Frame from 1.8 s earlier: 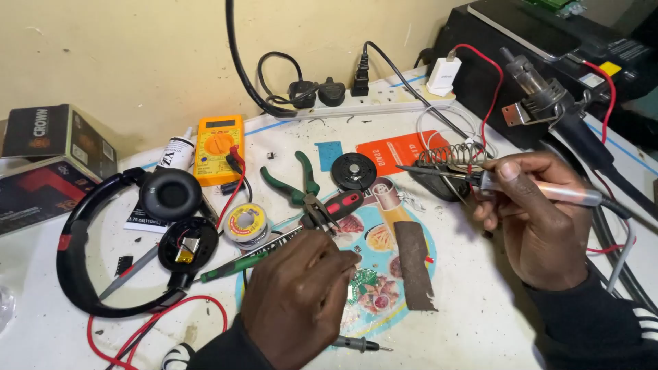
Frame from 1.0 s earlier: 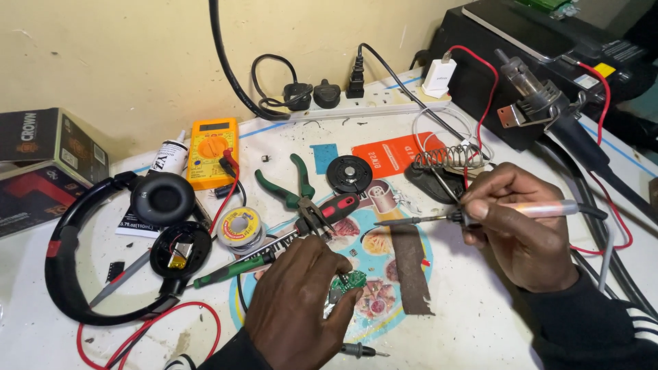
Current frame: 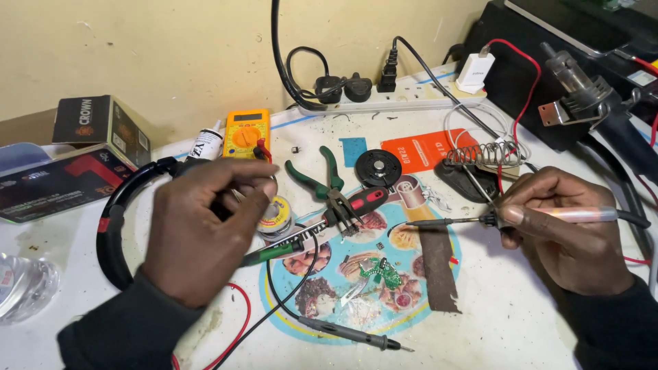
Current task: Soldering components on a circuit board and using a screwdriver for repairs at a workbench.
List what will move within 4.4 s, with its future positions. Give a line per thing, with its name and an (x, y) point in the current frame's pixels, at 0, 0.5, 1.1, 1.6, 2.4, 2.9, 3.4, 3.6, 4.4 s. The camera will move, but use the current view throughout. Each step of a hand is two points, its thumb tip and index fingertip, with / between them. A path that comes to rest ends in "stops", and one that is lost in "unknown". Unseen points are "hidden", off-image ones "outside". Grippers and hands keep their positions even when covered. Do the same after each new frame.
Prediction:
soldering iron with translucent handle: (509, 218) (500, 217) (487, 206) (509, 229) (494, 251) (490, 250) stops
solder wire spool with yellow label: (276, 218) (276, 218) (280, 231) (352, 286) (364, 296) hidden hidden hidden hidden
left hand: (267, 187)/(276, 172) (260, 216)/(256, 179) (304, 230)/(299, 208) (373, 287)/(364, 284) (389, 280)/(370, 290) (388, 278)/(376, 287) (385, 278)/(374, 291) stops
right hand: (511, 214)/(510, 208) (502, 210)/(502, 207) (491, 212)/(489, 201) (509, 221)/(514, 226) (494, 237)/(499, 246) (489, 238)/(494, 245) (486, 240)/(489, 244) stops

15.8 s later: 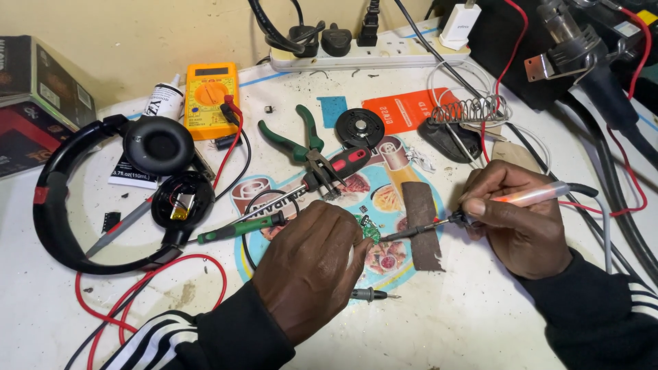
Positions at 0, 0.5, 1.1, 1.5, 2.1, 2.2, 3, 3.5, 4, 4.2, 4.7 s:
soldering iron with translucent handle: (473, 213) (491, 204) (475, 208) (472, 209) (471, 207) (471, 207) (479, 206) (472, 209) stops
right hand: (471, 206)/(471, 206) (498, 194)/(495, 197) (473, 202)/(474, 200) (470, 202)/(471, 202) (469, 199)/(470, 197) (468, 199)/(470, 199) (483, 195)/(484, 197) (471, 202)/(473, 202) stops

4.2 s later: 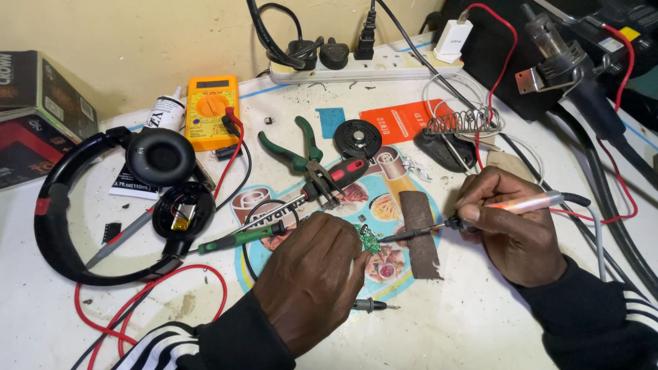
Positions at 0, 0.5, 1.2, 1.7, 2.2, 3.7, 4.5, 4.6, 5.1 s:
soldering iron with translucent handle: (469, 219) (470, 220) (479, 214) (489, 206) (501, 192) (480, 211) (478, 212) (478, 211) (484, 212)
small green circuit board: (368, 239) (368, 239) (368, 239) (373, 242) (364, 210) (357, 212) stops
solder wire spool with yellow label: hidden hidden (344, 272) (342, 263) (341, 255) stops
left hand: (368, 250)/(356, 261) (367, 250)/(355, 263) (365, 250)/(352, 260) (363, 247)/(362, 232) (362, 215)/(362, 198) (355, 217)/(363, 199) stops
right hand: (468, 213)/(470, 212) (469, 215)/(470, 213) (482, 207)/(481, 207) (491, 195)/(492, 198) (518, 184)/(508, 186) (487, 222)/(486, 200) (485, 218)/(481, 200) (485, 219)/(480, 199) (494, 219)/(489, 201)

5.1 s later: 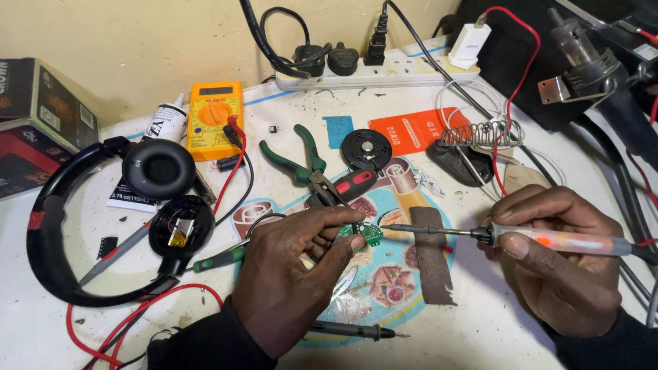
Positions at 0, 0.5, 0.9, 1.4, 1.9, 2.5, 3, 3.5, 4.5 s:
right hand: (513, 245)/(507, 224) (509, 249)/(502, 225) (505, 247)/(499, 224) (516, 242)/(508, 220) (510, 245)/(502, 225) (513, 241)/(505, 223) (506, 243)/(499, 223) (513, 241)/(503, 222) (502, 237)/(494, 223)

